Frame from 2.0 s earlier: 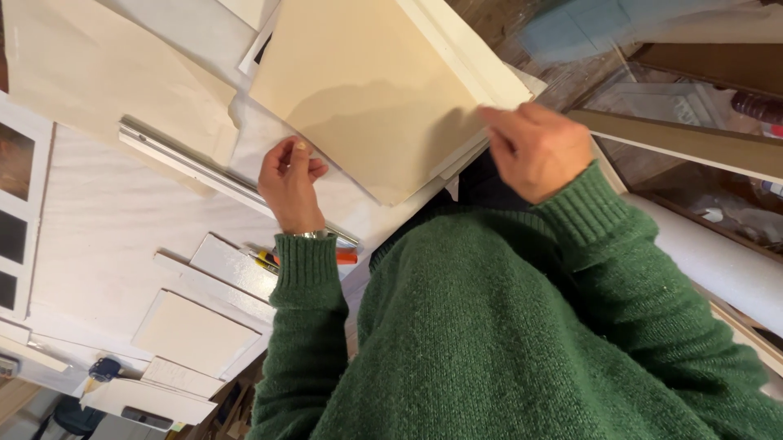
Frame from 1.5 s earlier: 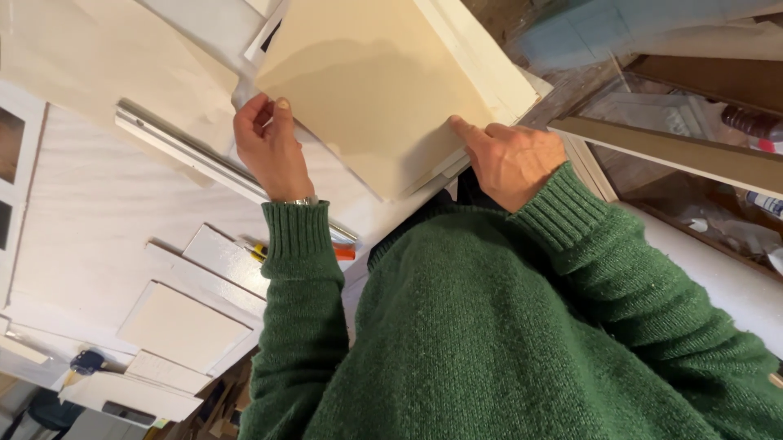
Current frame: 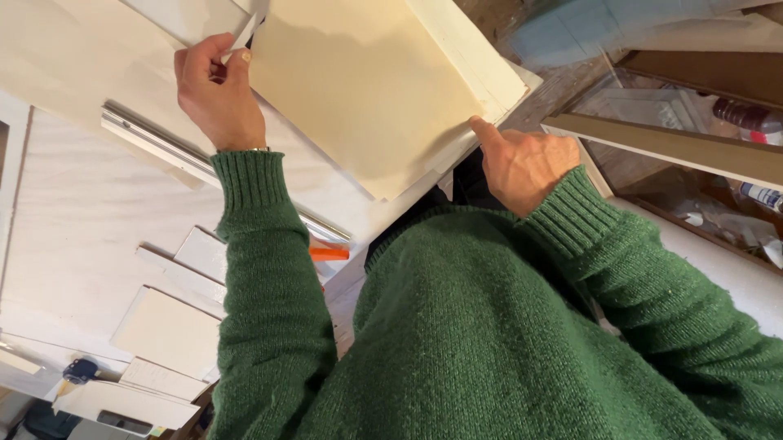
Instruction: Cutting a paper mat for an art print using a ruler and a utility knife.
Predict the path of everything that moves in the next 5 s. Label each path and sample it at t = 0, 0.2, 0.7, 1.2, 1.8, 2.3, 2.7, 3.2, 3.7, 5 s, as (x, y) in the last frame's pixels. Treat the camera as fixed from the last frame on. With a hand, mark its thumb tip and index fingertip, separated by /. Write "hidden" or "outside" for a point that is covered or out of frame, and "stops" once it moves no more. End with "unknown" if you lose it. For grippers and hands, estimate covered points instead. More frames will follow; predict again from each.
long metal ruler: (210, 167) (210, 167) (210, 167) (210, 167) (212, 185) (194, 169) (495, 35) (579, 27) (570, 20) (557, 24)
cream paper sheet: (361, 78) (361, 79) (358, 81) (369, 78) (369, 78) (369, 78) (369, 78) (371, 80) (372, 82) (381, 91)
left hand: (244, 56)/(234, 43) (244, 56)/(233, 44) (238, 56)/(228, 41) (209, 107)/(185, 98) (236, 165)/(198, 169) (229, 139)/(203, 125) (273, 59)/(253, 36) (254, 73)/(221, 49) (242, 81)/(220, 62) (361, 102)/(345, 82)
right hand: (493, 146)/(480, 114) (493, 143)/(481, 118) (485, 147)/(478, 119) (484, 148)/(479, 118) (494, 134)/(493, 120) (389, 263)/(377, 190) (520, 162)/(513, 142) (542, 121)/(532, 105) (545, 105)/(535, 91) (539, 124)/(526, 110)

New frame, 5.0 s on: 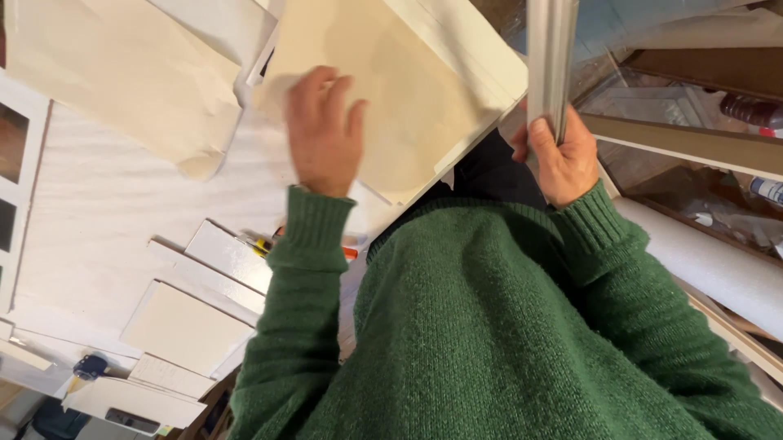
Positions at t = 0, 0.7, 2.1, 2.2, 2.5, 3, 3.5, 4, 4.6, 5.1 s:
long metal ruler: (552, 18) (406, 62) (398, 58) stops
cream paper sheet: (379, 88) (387, 98) (372, 98) (372, 97) (372, 96) (372, 96) (389, 107) stops
left hand: (360, 100)/(344, 79) (391, 103)/(373, 62) (281, 74)/(264, 45) (283, 75)/(272, 47) (285, 77)/(285, 50) (284, 76)/(284, 49) (344, 75)/(330, 48) (410, 86)/(387, 32) (407, 83)/(389, 24) (410, 82)/(387, 20)
right hand: (537, 119)/(525, 106) (490, 153)/(483, 170) (494, 144)/(489, 160) (492, 145)/(489, 160) (493, 144)/(489, 160) (493, 144)/(489, 161) (493, 142)/(489, 160) (492, 140)/(489, 160) (490, 139)/(484, 153) (516, 164)/(517, 159)

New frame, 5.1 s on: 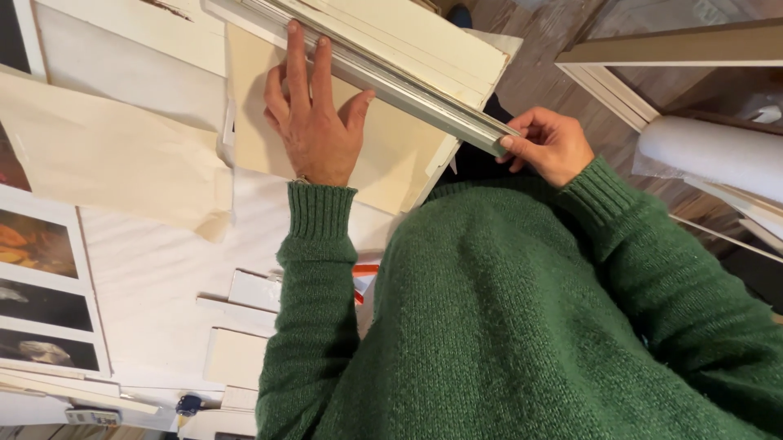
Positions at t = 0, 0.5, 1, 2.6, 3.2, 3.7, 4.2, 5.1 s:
long metal ruler: (355, 67) (337, 62) (335, 59) (415, 61) stops
yellow and black utility knife: hidden hidden hidden hidden hidden hidden (479, 200) (562, 73)
left hand: (370, 93)/(324, 43) (374, 87)/(305, 42) (374, 87)/(309, 42) unknown
right hand: (508, 140)/(508, 134) (490, 134)/(494, 129) (488, 124)/(493, 122) (382, 263)/(374, 251) (367, 321)/(350, 321) (386, 341)/(377, 344) (501, 178)/(501, 145) (575, 92)/(585, 68)

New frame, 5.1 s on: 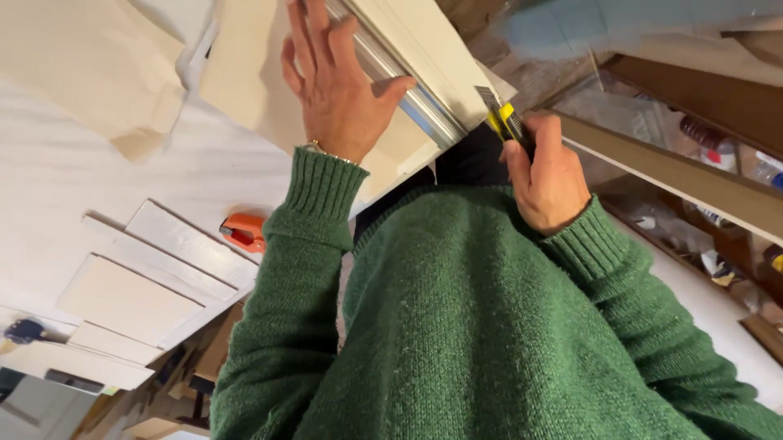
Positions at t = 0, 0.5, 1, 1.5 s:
yellow and black utility knife: (511, 127) (500, 139) stops
left hand: (410, 80)/(350, 20) (412, 80)/(351, 17) (413, 79)/(348, 11) (412, 85)/(375, 23)
right hand: (510, 146)/(524, 128) (502, 160)/(504, 116) stops

